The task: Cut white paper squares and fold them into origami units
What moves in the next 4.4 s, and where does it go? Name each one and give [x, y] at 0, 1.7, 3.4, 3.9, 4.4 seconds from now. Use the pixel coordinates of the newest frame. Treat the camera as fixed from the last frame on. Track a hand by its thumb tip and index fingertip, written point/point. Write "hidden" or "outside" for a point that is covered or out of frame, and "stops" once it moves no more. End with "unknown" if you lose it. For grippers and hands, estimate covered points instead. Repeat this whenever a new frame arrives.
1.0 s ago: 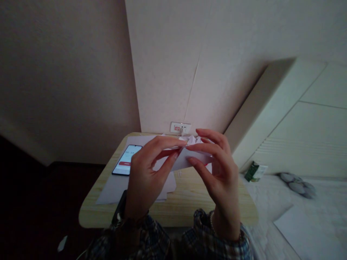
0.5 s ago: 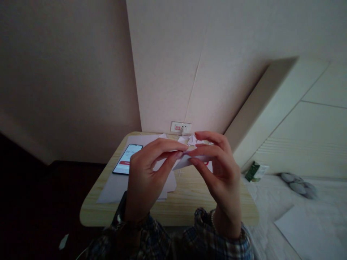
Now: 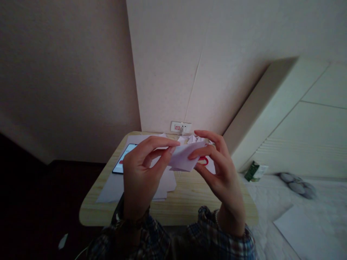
white folded origami paper: [184, 156] [191, 157] [177, 150] [178, 152] [180, 154]
left hand: [172, 147]/[181, 147] [191, 161]/[190, 154] [179, 148]/[173, 141] [181, 147]/[174, 140] [182, 147]/[174, 133]
right hand: [189, 160]/[189, 160] [199, 152]/[203, 157] unknown

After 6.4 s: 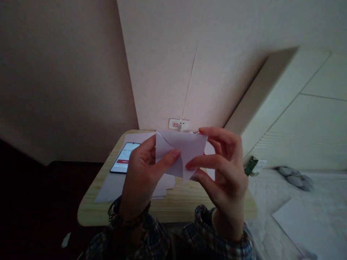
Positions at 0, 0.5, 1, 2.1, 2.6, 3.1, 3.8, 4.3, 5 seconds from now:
white folded origami paper: [181, 154] [185, 153] [187, 157] [187, 158] [187, 158] [183, 165] [183, 167] stops
left hand: [184, 150]/[179, 140] [183, 153]/[180, 146] [186, 159]/[182, 160] [189, 161]/[189, 152] [190, 160]/[187, 148] [180, 151]/[183, 155] [183, 152]/[186, 156] [183, 148]/[183, 153] [183, 150]/[184, 153]
right hand: [191, 167]/[187, 169] [197, 151]/[200, 156] [198, 149]/[202, 153] [194, 150]/[203, 148] [194, 149]/[208, 146] [184, 159]/[197, 154] [185, 159]/[196, 156] [187, 161]/[195, 159] [190, 164]/[195, 163]

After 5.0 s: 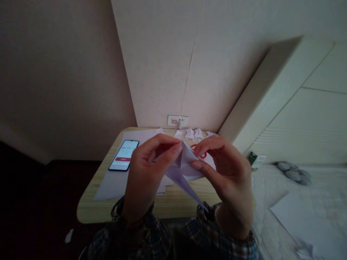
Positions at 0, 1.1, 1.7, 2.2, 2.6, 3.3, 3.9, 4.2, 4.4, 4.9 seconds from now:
right hand: [190, 160]/[196, 159] [192, 155]/[202, 165] [191, 156]/[202, 167] [189, 156]/[199, 165] [183, 159]/[189, 165] [182, 159]/[190, 167] [185, 151]/[189, 162] [188, 150]/[191, 160] [186, 151]/[190, 160] [183, 156]/[189, 164]

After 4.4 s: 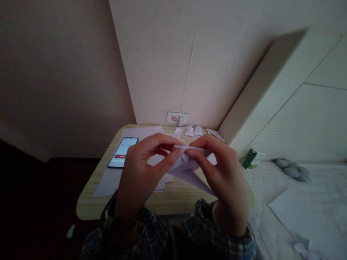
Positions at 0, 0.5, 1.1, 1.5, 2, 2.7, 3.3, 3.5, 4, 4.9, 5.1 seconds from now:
white folded origami paper: [183, 163] [184, 163] [183, 141] [193, 149] [180, 139] [171, 137] [179, 135] [177, 134] [176, 135] [170, 132] [173, 129]
left hand: [181, 148]/[186, 148] [180, 149]/[186, 150] [172, 138]/[155, 134] [196, 156]/[194, 137] [183, 142]/[178, 134] [174, 133]/[170, 130] [181, 134]/[179, 130] [178, 134]/[178, 131] [179, 134]/[176, 132] [175, 134]/[169, 133] [184, 141]/[180, 141]
right hand: [185, 148]/[189, 158] [182, 153]/[188, 161] [248, 131]/[231, 127] [193, 143]/[203, 124] [198, 141]/[208, 125] [185, 149]/[189, 138] [193, 141]/[195, 142] [194, 145]/[188, 146] [194, 157]/[180, 154] [178, 145]/[186, 154] [181, 143]/[190, 156]

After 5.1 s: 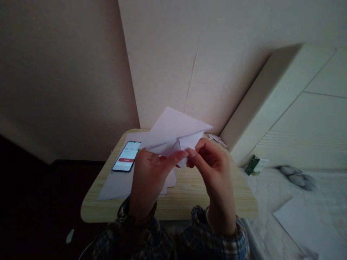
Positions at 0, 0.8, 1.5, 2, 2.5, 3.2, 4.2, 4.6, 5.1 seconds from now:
white folded origami paper: [176, 136] [179, 132] [180, 131] [186, 133] [194, 135] [193, 135] [192, 139] [194, 142] [193, 138]
left hand: [186, 148]/[182, 147] [188, 158]/[186, 152] [187, 156]/[186, 151] [188, 150]/[187, 145] [189, 151]/[186, 146] [188, 149]/[186, 143] [186, 148]/[183, 142] [187, 150]/[184, 148] [192, 155]/[188, 145]
right hand: [183, 149]/[191, 162] [188, 145]/[193, 161] [186, 149]/[191, 161] [185, 151]/[192, 155] [186, 148]/[189, 147] [184, 148]/[190, 144] [187, 147]/[190, 135] [188, 146]/[186, 142] [191, 144]/[193, 138]

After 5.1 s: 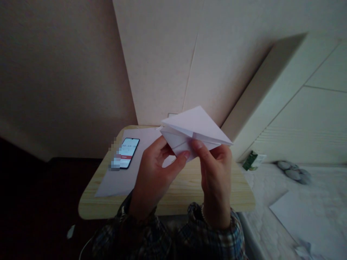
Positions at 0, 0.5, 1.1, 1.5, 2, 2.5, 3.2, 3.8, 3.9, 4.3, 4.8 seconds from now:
white folded origami paper: [194, 133] [178, 140] [181, 141] [178, 142] [175, 139] [176, 140] [179, 141] [176, 141] stops
left hand: [193, 150]/[188, 140] [170, 150]/[175, 144] [185, 140]/[177, 135] [181, 139]/[175, 136] [180, 136]/[171, 136] [180, 138]/[175, 141] [181, 139]/[178, 141] [184, 139]/[176, 139] stops
right hand: [192, 139]/[193, 133] [199, 147]/[190, 143] [198, 150]/[183, 155] [194, 156]/[181, 157] [194, 144]/[196, 152] [196, 143]/[201, 153] [200, 142]/[203, 151] [196, 143]/[202, 149] [196, 143]/[202, 149] [199, 140]/[204, 146] [197, 140]/[199, 149]

